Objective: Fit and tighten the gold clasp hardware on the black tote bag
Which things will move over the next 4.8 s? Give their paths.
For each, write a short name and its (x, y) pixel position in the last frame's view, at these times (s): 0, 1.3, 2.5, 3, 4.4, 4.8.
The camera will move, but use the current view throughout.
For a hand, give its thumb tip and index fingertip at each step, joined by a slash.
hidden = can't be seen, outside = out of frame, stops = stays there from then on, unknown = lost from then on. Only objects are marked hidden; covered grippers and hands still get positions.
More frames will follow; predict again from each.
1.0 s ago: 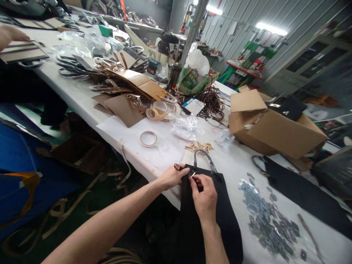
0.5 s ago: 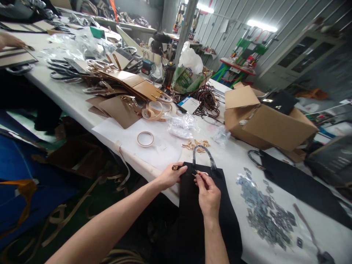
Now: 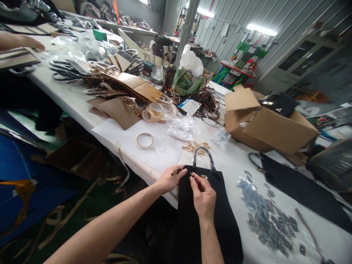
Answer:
black tote bag panel with handle: (209, 219) (207, 217) (201, 191) (205, 216) (200, 221) (202, 220)
gold clasp fitting: hidden hidden hidden (233, 179) (224, 179) (223, 178)
left hand: (188, 170)/(188, 174) (188, 170)/(194, 170) (184, 170)/(187, 166) (190, 170)/(188, 165) (236, 177)/(235, 176) (222, 166)/(224, 167)
right hand: (192, 178)/(192, 174) (189, 175)/(190, 173) (183, 142)/(182, 144) (237, 180)/(234, 174) (226, 184)/(224, 181) (225, 183)/(222, 177)

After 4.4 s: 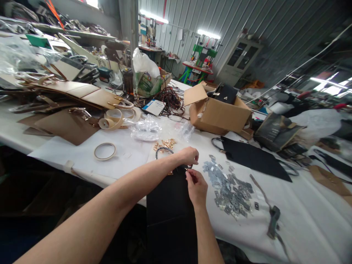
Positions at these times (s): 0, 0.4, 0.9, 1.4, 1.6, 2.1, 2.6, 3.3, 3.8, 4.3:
black tote bag panel with handle: (171, 216) (171, 215) (172, 213) (172, 215) (172, 214) (170, 210) (183, 212) (195, 246) (172, 222) (171, 222)
left hand: (197, 164)/(197, 163) (183, 158)/(186, 157) (182, 174)/(184, 172) (182, 176)/(180, 166) (181, 180)/(172, 164) (182, 160)/(173, 165) (185, 158)/(174, 167) (165, 161)/(179, 172) (151, 190)/(149, 166) (172, 188)/(171, 174)
right hand: (188, 173)/(188, 170) (187, 172)/(186, 167) (187, 172)/(186, 168) (186, 171)/(186, 167) (186, 170)/(185, 167) (185, 170)/(183, 165) (238, 189)/(222, 179) (224, 191)/(214, 168) (190, 182)/(194, 169) (186, 181)/(187, 172)

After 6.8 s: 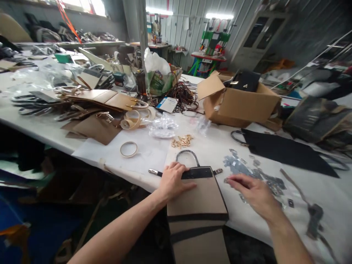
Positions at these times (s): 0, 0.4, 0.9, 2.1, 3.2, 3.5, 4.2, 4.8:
black tote bag panel with handle: (196, 213) (195, 213) (195, 214) (198, 205) (200, 217) (200, 218) (200, 219) (203, 214)
grey metal backing plate: (226, 180) (192, 174) (188, 175) (191, 175) hidden hidden hidden hidden
narrow silver backing plate: hidden hidden hidden (226, 161) (221, 173) (215, 177) (209, 177) (211, 175)
left hand: (197, 186)/(190, 172) (194, 186)/(189, 171) (194, 185)/(188, 172) (193, 182)/(190, 170) (213, 181)/(207, 175) (213, 180)/(208, 178) (215, 184)/(207, 174) (214, 184)/(209, 174)
right hand: (229, 182)/(228, 180) (194, 175)/(192, 175) (191, 176)/(188, 176) (228, 162)/(226, 160) (222, 171)/(222, 169) (217, 174)/(216, 174) (209, 175)/(209, 176) (235, 163)/(234, 168)

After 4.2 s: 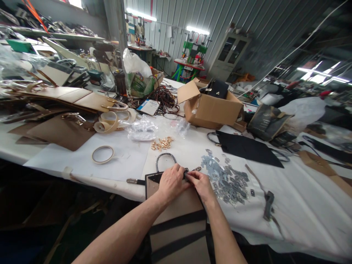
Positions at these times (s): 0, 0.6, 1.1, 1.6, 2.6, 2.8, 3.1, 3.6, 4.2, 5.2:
black tote bag panel with handle: (177, 219) (179, 213) (176, 214) (172, 221) (169, 222) (168, 221) (168, 221) (169, 219) (174, 215) (175, 219)
narrow silver backing plate: (186, 176) (187, 174) (186, 175) (182, 177) (178, 177) (177, 177) (176, 177) (177, 176) (185, 173) (184, 176)
narrow silver backing plate: hidden hidden (202, 165) (209, 167) (148, 187) (146, 187) (147, 186) hidden hidden hidden
dark metal hand tool: (268, 205) (268, 205) (268, 205) (268, 205) (268, 205) (268, 205) (268, 205) (268, 205) (268, 205) (277, 192)
left hand: (190, 183)/(184, 174) (190, 183)/(186, 173) (184, 187)/(186, 173) (153, 193)/(153, 181) (153, 193)/(150, 181) (153, 193)/(150, 181) (153, 192)/(149, 181) (152, 193)/(149, 180) (152, 190)/(151, 179) (184, 190)/(182, 182)
right hand: (186, 174)/(186, 175) (208, 162)/(208, 166) (204, 165)/(205, 167) (208, 169)/(212, 167) (151, 184)/(151, 186) (150, 183)/(150, 185) (150, 181)/(150, 183) (150, 181)/(150, 180) (225, 175)/(227, 170) (270, 191)/(271, 191)

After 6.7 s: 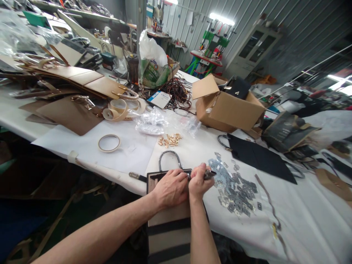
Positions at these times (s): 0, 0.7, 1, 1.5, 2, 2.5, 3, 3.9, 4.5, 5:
dark metal hand tool: (202, 176) (205, 167) (204, 166) (203, 171) (213, 176) (231, 187) (198, 187) (181, 180) (185, 167) (183, 174)
left hand: (187, 193)/(189, 184) (193, 191)/(190, 173) (193, 191)/(190, 173) (191, 191)/(188, 174) (192, 192)/(188, 173) (179, 192)/(184, 172) (173, 184)/(175, 179) (173, 183)/(175, 179) (172, 184)/(171, 182) (172, 183)/(171, 182)
right hand: (204, 164)/(198, 175) (208, 151)/(207, 165) (208, 149)/(207, 164) (207, 159)/(205, 172) (210, 162)/(207, 175) (234, 175)/(231, 186) (207, 175)/(202, 189) (185, 169)/(183, 183) (184, 151)/(188, 166) (183, 161)/(186, 175)

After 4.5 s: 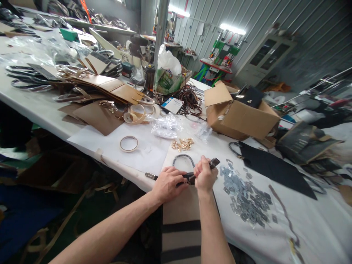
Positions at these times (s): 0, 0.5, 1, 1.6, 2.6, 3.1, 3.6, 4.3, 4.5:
black tote bag panel with handle: (188, 219) (189, 219) (190, 220) (187, 221) (190, 221) (189, 222) (189, 222) (188, 227) (189, 226)
dark metal hand tool: (203, 170) (202, 176) (208, 183) (203, 189) (197, 171) (210, 184) (220, 192) (193, 192) (194, 191)
left hand: (189, 185)/(187, 184) (188, 185)/(186, 183) (187, 187)/(187, 183) (188, 191)/(187, 183) (192, 194)/(188, 179) (192, 194)/(190, 178) (190, 197)/(190, 177) (170, 191)/(170, 180) (171, 190)/(171, 182)
right hand: (203, 155)/(205, 169) (202, 164)/(204, 178) (209, 170)/(211, 185) (202, 178)/(201, 192) (191, 158)/(196, 171) (209, 170)/(211, 184) (214, 178)/(216, 193) (196, 178)/(196, 194) (197, 178)/(197, 194)

